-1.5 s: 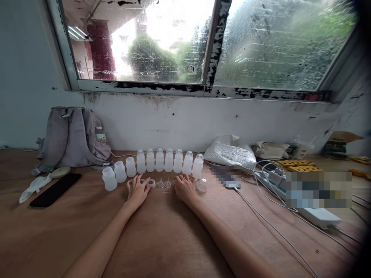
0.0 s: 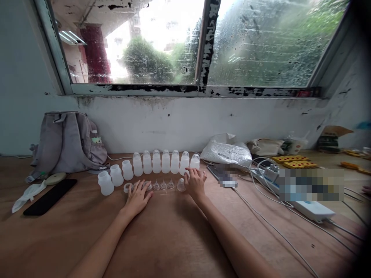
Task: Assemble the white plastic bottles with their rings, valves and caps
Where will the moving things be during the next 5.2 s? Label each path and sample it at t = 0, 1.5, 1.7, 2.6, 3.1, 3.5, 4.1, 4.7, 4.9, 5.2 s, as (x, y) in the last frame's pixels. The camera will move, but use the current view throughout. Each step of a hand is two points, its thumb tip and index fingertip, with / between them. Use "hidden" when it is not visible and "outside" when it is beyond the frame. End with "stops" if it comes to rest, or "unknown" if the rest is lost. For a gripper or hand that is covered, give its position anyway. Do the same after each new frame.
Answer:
white plastic bottle: (138, 166) (138, 167) (138, 167) (166, 193) (171, 206) (166, 215) (165, 214) (165, 212) (165, 211) (166, 219)
clear dome cap: (137, 155) hidden hidden hidden (175, 188) (176, 189) (175, 189) (175, 189) (175, 187) (184, 192)
left hand: (151, 192)/(151, 182) (139, 161)/(133, 153) (140, 155)/(135, 155) (171, 195)/(168, 179) (177, 210)/(174, 197) (172, 206)/(181, 201) (169, 204)/(181, 201) (169, 201)/(180, 200) (170, 199)/(180, 199) (173, 211)/(181, 208)
right hand: (186, 174)/(184, 170) (180, 188)/(175, 191) (180, 188)/(175, 190) (167, 184)/(171, 181) (172, 179)/(182, 188) (175, 178)/(181, 187) (176, 176)/(181, 186) (176, 176)/(180, 186) (176, 176)/(179, 186) (187, 170)/(186, 179)

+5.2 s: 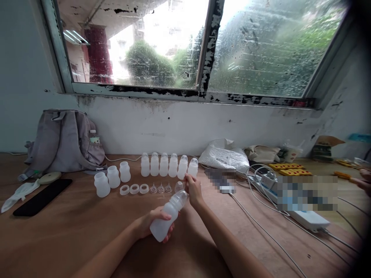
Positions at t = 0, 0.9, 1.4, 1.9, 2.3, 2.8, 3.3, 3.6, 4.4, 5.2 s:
white plastic bottle: (163, 224) (165, 232) (152, 200) (154, 202) (157, 205) (160, 208) (166, 206) (166, 222) (159, 214) (163, 200)
clear dome cap: (183, 196) (187, 188) (183, 192) (180, 195) (191, 202) (200, 199) stops
white screw ring: hidden (180, 214) (150, 183) (151, 184) (157, 186) (162, 189) (170, 194) (173, 194) (168, 193) (173, 189)
clear silicone nipple valve: hidden (185, 209) (150, 176) (151, 176) (157, 179) (163, 182) hidden hidden (171, 186) (177, 185)
left hand: (170, 216)/(179, 213) (172, 227)/(181, 224) (155, 190)/(158, 190) (159, 193)/(157, 194) (164, 198)/(160, 197) (168, 203)/(164, 198) (172, 211)/(168, 196) (173, 216)/(179, 211) (161, 192)/(173, 200) (166, 204)/(164, 189)
right hand: (185, 174)/(185, 183) (187, 174)/(190, 184) (170, 191)/(179, 190) (174, 193)/(183, 185) (188, 204)/(190, 192) (197, 195)/(201, 182) (163, 190)/(171, 194) (165, 189)/(171, 194) (173, 180)/(172, 186) (177, 178)/(175, 182)

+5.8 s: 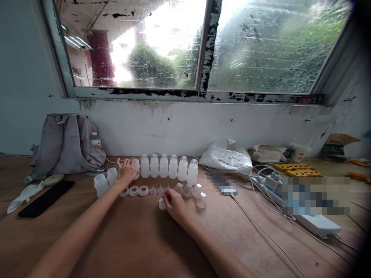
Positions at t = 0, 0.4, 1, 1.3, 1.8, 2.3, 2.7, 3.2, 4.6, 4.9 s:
white plastic bottle: (145, 168) (145, 168) (145, 168) (145, 168) (145, 168) (145, 168) (145, 168) (145, 168) (144, 175) (147, 197)
clear dome cap: (144, 158) (144, 158) (144, 158) (144, 158) (144, 158) (144, 158) (144, 158) (144, 158) hidden (148, 215)
white screw ring: (163, 205) (159, 204) (153, 207) (151, 209) (152, 211) (152, 207) (141, 210) (120, 205) (121, 201) (121, 201)
clear silicone nipple valve: (164, 198) (160, 199) (154, 205) (154, 206) (154, 206) (167, 199) stops
left hand: (139, 169)/(136, 164) (139, 170)/(136, 161) (152, 215)/(157, 203) (151, 214)/(156, 204) (152, 217)/(154, 207) (151, 219)/(155, 206) (143, 211)/(140, 211) (123, 204)/(122, 204) (146, 165)/(145, 159) (150, 181)/(151, 176)
right hand: (165, 194)/(163, 198) (157, 204)/(160, 200) (153, 209)/(155, 207) (152, 212)/(156, 210) (154, 204)/(158, 208) (169, 199)/(170, 196) (170, 196)/(170, 192) stops

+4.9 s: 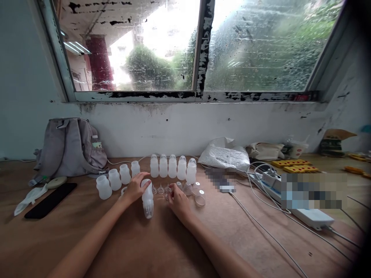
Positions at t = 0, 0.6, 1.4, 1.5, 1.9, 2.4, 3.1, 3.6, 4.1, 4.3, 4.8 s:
white plastic bottle: (147, 195) (142, 199) (155, 207) (155, 213) (160, 217) (159, 205) (160, 216) (161, 212) (147, 195) (147, 195) (151, 200)
clear dome cap: (149, 212) (147, 214) (168, 195) (170, 200) (178, 205) (178, 203) (179, 207) (182, 204) (195, 186) (189, 192) (189, 195)
left hand: (150, 180)/(151, 176) (138, 187)/(141, 182) (160, 210)/(160, 205) (161, 211)/(162, 212) (163, 210)/(168, 209) (157, 199)/(159, 198) (164, 214)/(168, 215) (166, 214)/(168, 209) (146, 192)/(150, 197) (146, 190)/(149, 198) (153, 196)/(156, 196)
right hand: (170, 192)/(169, 189) (145, 220)/(147, 200) (169, 185)/(174, 197) (172, 188)/(176, 201) (178, 195)/(181, 207) (179, 193)/(180, 206) (179, 194)/(184, 206) (183, 194)/(187, 205) (196, 181)/(196, 179) (187, 190)/(188, 185) (185, 193)/(187, 189)

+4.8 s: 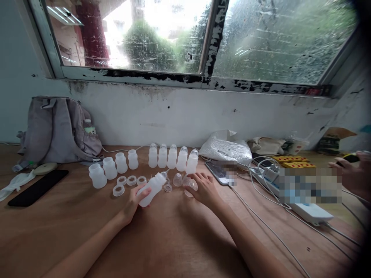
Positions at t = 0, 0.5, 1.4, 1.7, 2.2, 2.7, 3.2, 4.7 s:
white plastic bottle: (150, 192) (163, 213) (156, 204) (155, 201) (153, 187) (153, 190) (154, 191) (141, 159)
white screw ring: (160, 179) (179, 201) (172, 191) (176, 188) (173, 193) (172, 197) (172, 202) (171, 200)
clear silicone nipple valve: (165, 175) (169, 179) (177, 187) (181, 186) (177, 191) (175, 194) (174, 197) (173, 196)
left hand: (151, 188)/(155, 188) (168, 214)/(167, 207) (156, 193)/(161, 207) (154, 190)/(159, 202) (154, 190)/(155, 183) (155, 197)/(153, 185) (159, 184)/(157, 178) (148, 153)/(147, 146)
right hand: (185, 186)/(187, 181) (174, 192)/(180, 203) (182, 183)/(182, 189) (185, 182)/(184, 182) (180, 189)/(178, 188) (178, 191)/(175, 191) (175, 195)/(171, 195) (172, 198)/(173, 198)

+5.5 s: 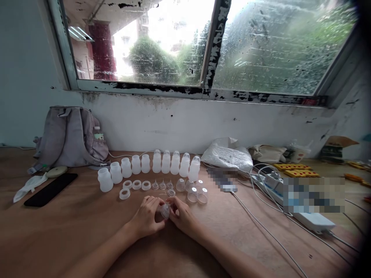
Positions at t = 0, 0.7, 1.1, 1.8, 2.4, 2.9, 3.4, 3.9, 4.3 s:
white plastic bottle: (157, 163) (157, 163) (157, 163) (157, 163) (157, 163) (158, 196) (161, 201) (161, 214) (158, 216)
clear dome cap: (157, 153) (157, 153) (157, 153) (157, 153) hidden hidden (162, 187) (173, 194) (181, 183)
white screw ring: (163, 212) (137, 196) (135, 195) stops
clear silicone nipple valve: (166, 209) (165, 199) (163, 194) stops
left hand: (164, 220)/(166, 208) (136, 200)/(138, 192) (134, 198)/(136, 192) (134, 193)/(136, 188) (161, 154)/(160, 151) (155, 188)/(155, 179) (167, 204)/(162, 185) (167, 219)/(170, 202) (165, 216)/(169, 208)
right hand: (172, 210)/(167, 204) (170, 202)/(166, 197) (167, 196)/(163, 189) (167, 192)/(167, 186) (179, 194)/(176, 189) (180, 195)/(176, 191) (179, 194)/(176, 189) (178, 191)/(175, 186) (190, 178)/(186, 175)

